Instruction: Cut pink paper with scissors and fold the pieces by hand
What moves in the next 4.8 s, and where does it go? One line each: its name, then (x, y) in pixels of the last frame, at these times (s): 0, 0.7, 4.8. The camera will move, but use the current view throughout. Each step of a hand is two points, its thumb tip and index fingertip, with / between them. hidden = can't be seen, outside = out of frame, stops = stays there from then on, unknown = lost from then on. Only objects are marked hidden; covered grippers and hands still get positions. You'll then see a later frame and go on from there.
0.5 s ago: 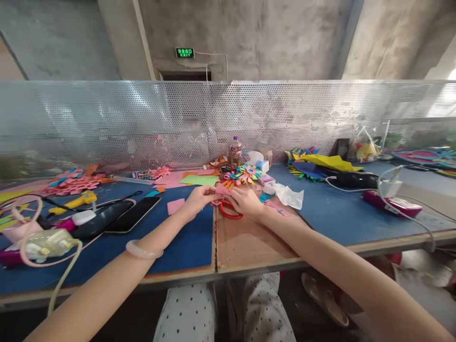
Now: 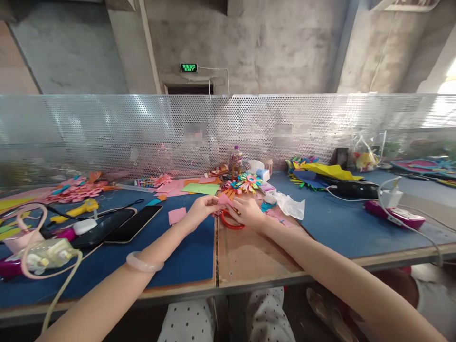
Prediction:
small pink paper piece: (224, 200) (227, 199) (238, 165)
left hand: (226, 207)/(225, 206) (224, 203)/(226, 205) (242, 169)/(235, 166)

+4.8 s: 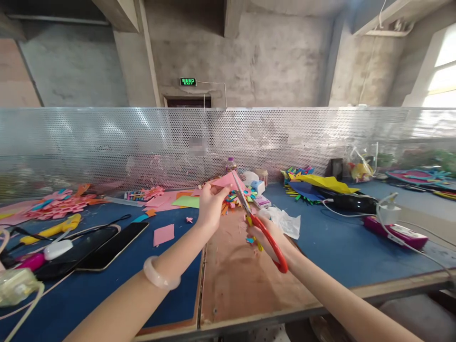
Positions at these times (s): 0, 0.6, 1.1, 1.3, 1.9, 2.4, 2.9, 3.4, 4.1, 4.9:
small pink paper piece: (228, 181) (222, 178) (223, 178) (224, 178) (225, 179) (225, 179) (226, 179) (227, 180) (227, 180) (215, 188)
left hand: (231, 186)/(225, 183) (224, 181)/(219, 181) (226, 181)/(221, 179) (227, 182)/(221, 180) (227, 182)/(222, 181) (228, 183)/(223, 180) (228, 183)/(225, 181) (228, 182)/(228, 183) (228, 181)/(230, 184) (222, 189)/(223, 192)

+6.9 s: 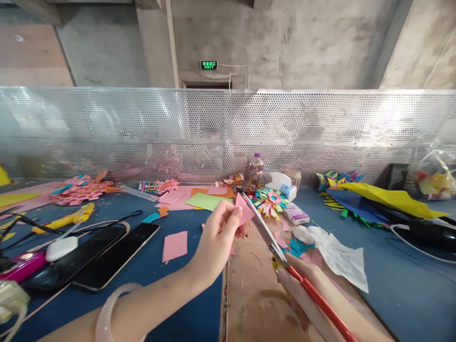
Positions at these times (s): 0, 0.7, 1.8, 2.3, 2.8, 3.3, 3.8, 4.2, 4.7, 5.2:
small pink paper piece: (243, 210) (243, 209) (245, 212) (246, 213) (246, 214) (246, 215) (245, 218) (247, 219) (249, 221) (251, 222)
red and yellow handled scissors: (288, 268) hidden (291, 273) (292, 275) (293, 275) (293, 276) (291, 279) (290, 278) (293, 279) (295, 280)
left hand: (241, 210)/(241, 224) (240, 209)/(241, 221) (243, 213)/(242, 227) (246, 212)/(248, 226) (246, 213)/(248, 228) (246, 213)/(248, 229) (243, 210)/(251, 235) (246, 212)/(253, 236) (247, 214)/(256, 240) (249, 214)/(258, 241)

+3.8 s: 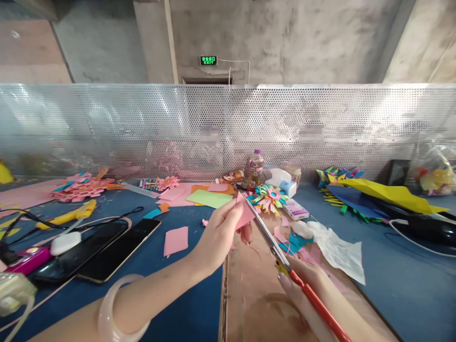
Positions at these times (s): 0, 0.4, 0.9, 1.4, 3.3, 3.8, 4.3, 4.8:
small pink paper piece: (244, 212) (246, 213) (248, 215) (250, 216) (242, 274) (270, 269) (235, 236) (239, 243)
red and yellow handled scissors: (289, 271) (288, 270) (291, 271) (293, 272) hidden (282, 246) (268, 254) (279, 270)
left hand: (242, 205)/(249, 228) (245, 206)/(252, 230) (246, 208)/(254, 233) (248, 208)/(257, 234) (240, 272)/(234, 283) (270, 270)/(270, 280) (241, 229)/(242, 242) (243, 233)/(243, 245)
right hand: (279, 273)/(301, 298) (276, 282)/(287, 291) (279, 281)/(293, 299) (282, 283)/(293, 295) unknown

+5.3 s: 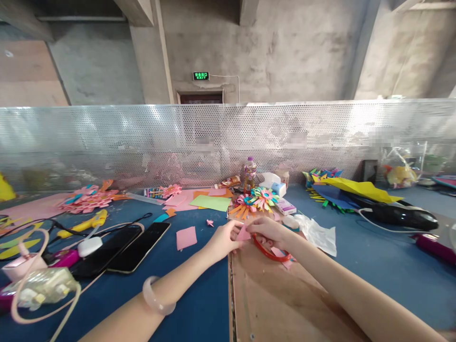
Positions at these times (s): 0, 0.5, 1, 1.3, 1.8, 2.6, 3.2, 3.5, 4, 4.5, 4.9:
small pink paper piece: (244, 234) (246, 231) (245, 234) (244, 235) (237, 235) (233, 233) (232, 237) (232, 239) stops
left hand: (250, 242)/(245, 229) (248, 238)/(246, 234) (245, 237)/(245, 234) (242, 241)/(244, 235) (239, 239)/(238, 238) (235, 232)/(234, 233) (231, 240)/(232, 237) (230, 241)/(233, 236) (231, 243)/(233, 239) (229, 244)/(231, 239) (228, 244)/(229, 241)
right hand: (247, 230)/(251, 235) (249, 217)/(252, 234) (248, 225)/(246, 234) (246, 225)/(248, 236) (242, 225)/(244, 235) (237, 234)/(238, 234) (236, 234)/(234, 234) (236, 236)/(234, 236) (236, 238)/(241, 243) stops

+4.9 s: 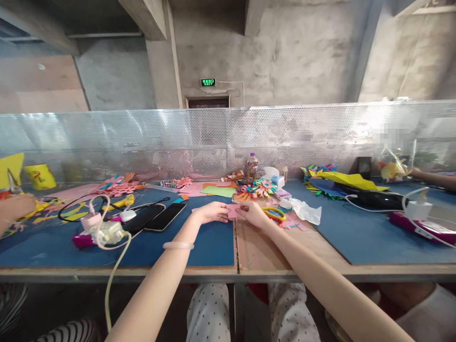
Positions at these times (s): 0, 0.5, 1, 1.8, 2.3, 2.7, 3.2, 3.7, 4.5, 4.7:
left hand: (233, 212)/(233, 212) (232, 213)/(233, 213) (232, 213)/(232, 212) (232, 213)/(231, 212) (232, 212)/(231, 212) (232, 212)/(232, 212) (232, 212)/(233, 210) (232, 202)/(234, 208) (236, 210)/(239, 208) (239, 213)/(241, 210)
right hand: (237, 210)/(241, 214) (238, 210)/(242, 214) (238, 212)/(244, 216) (238, 213)/(243, 216) (238, 212)/(242, 216) (238, 212)/(243, 216) (238, 210)/(241, 213) (239, 210)/(233, 204) (236, 208)/(234, 205) (236, 208)/(236, 211)

